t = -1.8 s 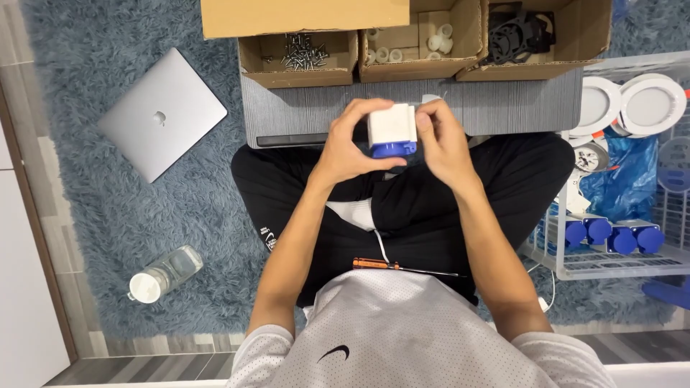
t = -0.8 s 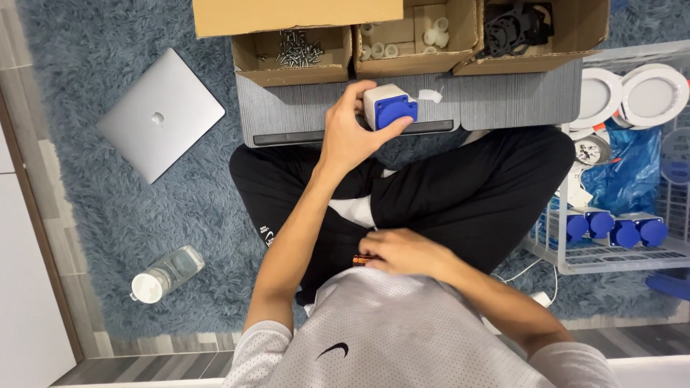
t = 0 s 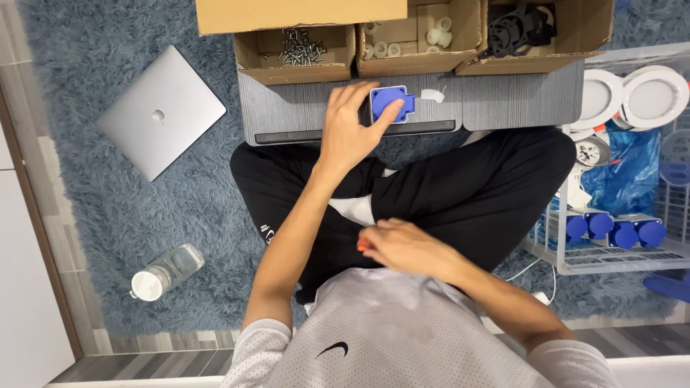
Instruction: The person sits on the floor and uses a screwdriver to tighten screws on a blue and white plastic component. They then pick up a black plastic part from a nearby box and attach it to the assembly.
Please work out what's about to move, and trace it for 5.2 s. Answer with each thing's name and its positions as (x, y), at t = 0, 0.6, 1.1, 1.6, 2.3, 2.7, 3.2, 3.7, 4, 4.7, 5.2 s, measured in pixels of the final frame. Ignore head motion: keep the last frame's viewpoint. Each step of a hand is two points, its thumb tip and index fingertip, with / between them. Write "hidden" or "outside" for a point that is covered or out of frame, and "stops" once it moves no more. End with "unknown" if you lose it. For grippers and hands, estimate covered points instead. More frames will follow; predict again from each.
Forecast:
blue and white plastic socket: (390, 105) (379, 107) (378, 106) (373, 110) (383, 136) stops
orange-handled screwdriver: (369, 247) (474, 155) (354, 59) (343, 54) (448, 122) (472, 161) (483, 159) (486, 159) (490, 152) (493, 147) (499, 158)
small metal screw: hidden hidden hidden hidden (329, 72) (339, 122) (346, 131) (346, 138) (357, 126) (366, 121) (368, 137)
left hand: (401, 108)/(379, 85) (394, 110)/(381, 88) (396, 110)/(382, 85) (396, 110)/(381, 85) (343, 113)/(335, 102) (345, 124)/(345, 114) (344, 135)/(345, 129) (343, 140)/(342, 132) (349, 126)/(349, 117) (358, 121)/(357, 113) (364, 142)/(364, 135)
right hand: (365, 256)/(368, 245) (572, 156)/(580, 130) (396, 67)/(410, 53) (370, 63)/(374, 46) (509, 127)/(536, 116) (530, 166)/(554, 152) (552, 162)/(566, 151) (546, 158)/(555, 150) (549, 154)/(557, 141) (546, 147)/(559, 130) (557, 159)/(566, 146)

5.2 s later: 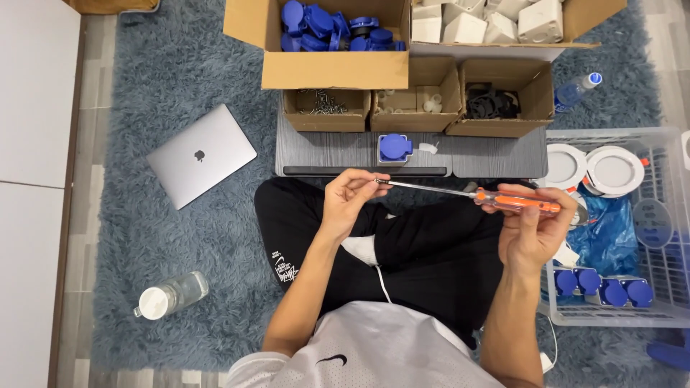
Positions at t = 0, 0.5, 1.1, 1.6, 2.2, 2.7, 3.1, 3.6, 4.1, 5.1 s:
blue and white plastic socket: (395, 149) (395, 149) (390, 172) stops
orange-handled screwdriver: (484, 196) (496, 179) (455, 143) (431, 145) (440, 141) (430, 148) (436, 140) (430, 143) (433, 146) (423, 147)
small metal screw: (379, 181) (386, 181) (398, 180) stops
left hand: (376, 185)/(376, 180) (400, 190)/(402, 178) (406, 181)/(405, 159) stops
right hand: (534, 206)/(540, 197) (522, 174)/(574, 143) (460, 130)/(494, 92) (443, 145)/(452, 91) (407, 140)/(450, 94) (429, 148)/(430, 100) (404, 142)/(438, 94) (417, 145)/(428, 99) (408, 153)/(431, 105) (439, 146)/(426, 100)

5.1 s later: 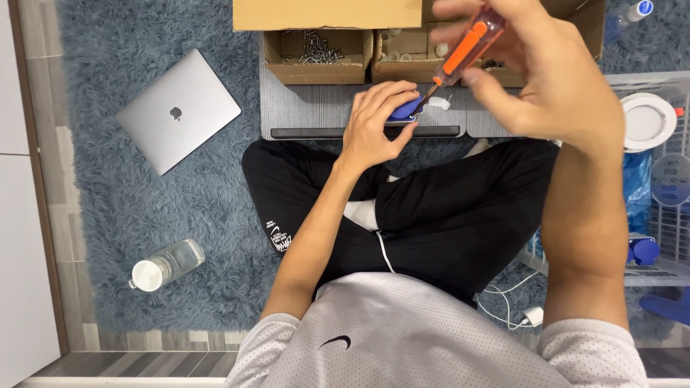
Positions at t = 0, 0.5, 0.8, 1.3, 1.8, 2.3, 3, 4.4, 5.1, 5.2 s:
orange-handled screwdriver: (450, 69) (452, 66) (451, 68) (454, 67) (445, 81) (455, 76) (446, 76) (465, 66) (390, 45) (381, 45)
right hand: (468, 68)/(459, 0) (425, 52)/(470, 4) (474, 69)/(456, 19) (433, 57)/(464, 10) (460, 88)/(442, 11) (414, 79)/(450, 32) (416, 87)/(447, 29) (469, 43)/outside (401, 54)/(423, 30) (390, 56)/(407, 34)

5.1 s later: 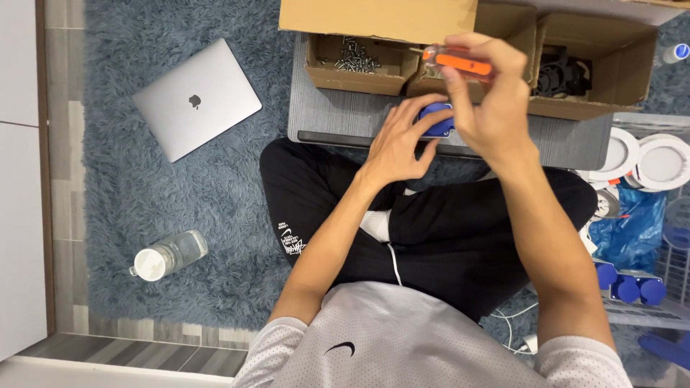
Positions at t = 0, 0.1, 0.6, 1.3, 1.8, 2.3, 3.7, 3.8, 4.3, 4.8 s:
orange-handled screwdriver: (438, 58) (427, 57) (427, 53) (456, 64) (528, 134) (541, 166) (560, 112) (556, 113) (530, 113) (535, 121)
small metal screw: hidden hidden hidden (386, 48) (394, 104) (403, 141) (468, 146) (467, 146) (459, 145) (465, 149)
left hand: (434, 140)/(453, 111) (439, 137)/(447, 113) (453, 135)/(443, 103) (451, 142)/(442, 106) (381, 122)/(382, 102) (399, 144)/(401, 132) (445, 144)/(454, 114) stops
right hand: (446, 68)/(475, 48) (434, 68)/(456, 49) (434, 64)/(456, 46) (472, 72)/(501, 59) (572, 147)/(621, 144) (584, 172)/(630, 171) (578, 91)/(668, 56) (576, 93)/(663, 55) (510, 103)/(597, 60) (561, 122)/(610, 62)

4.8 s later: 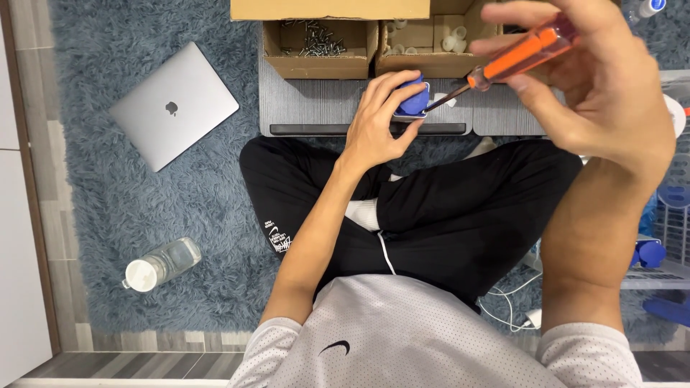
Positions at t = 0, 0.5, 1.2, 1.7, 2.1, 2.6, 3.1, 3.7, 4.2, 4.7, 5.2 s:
right hand: (515, 73)/outside (457, 66)/(529, 6) (462, 49)/(535, 5) (514, 70)/outside (466, 57)/(542, 1) (489, 77)/outside (449, 76)/(522, 8) (465, 64)/(519, 13) (493, 86)/outside (456, 55)/outside (496, 81)/(501, 0)

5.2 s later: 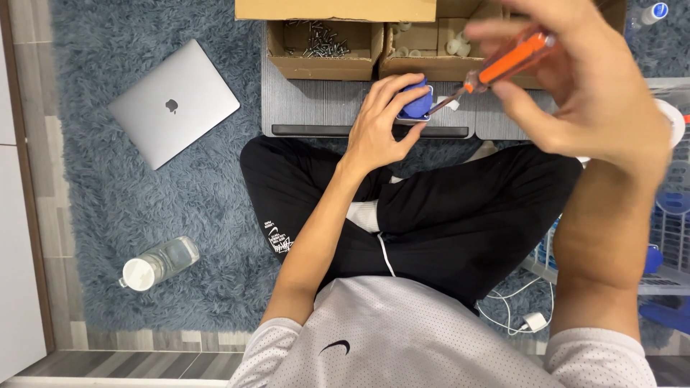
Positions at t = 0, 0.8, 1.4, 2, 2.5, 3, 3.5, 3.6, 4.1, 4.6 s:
orange-handled screwdriver: (481, 78) (480, 73) (484, 77) (497, 47) (404, 42) (398, 41) (484, 61) (494, 72) (513, 98) (530, 104)
small metal screw: hidden hidden hidden hidden hidden hidden (343, 58) (350, 70) (369, 101) (388, 114)
left hand: (424, 121)/(427, 90) (423, 122)/(427, 91) (423, 121)/(427, 90) (413, 129)/(429, 92) (435, 127)/(420, 93) (440, 131)/(413, 95) (359, 96)/(362, 80) (348, 97)/(351, 77) (367, 108)/(368, 97) (384, 119)/(388, 112)
right hand: (499, 85)/(506, 4) (471, 55)/(504, 15) (464, 54)/(511, 15) (538, 29)/outside (415, 48)/(437, 32) (409, 47)/(428, 31) (524, 59)/(567, 50) (534, 71)/(578, 62) (559, 92)/(600, 82) (578, 97)/(622, 78)

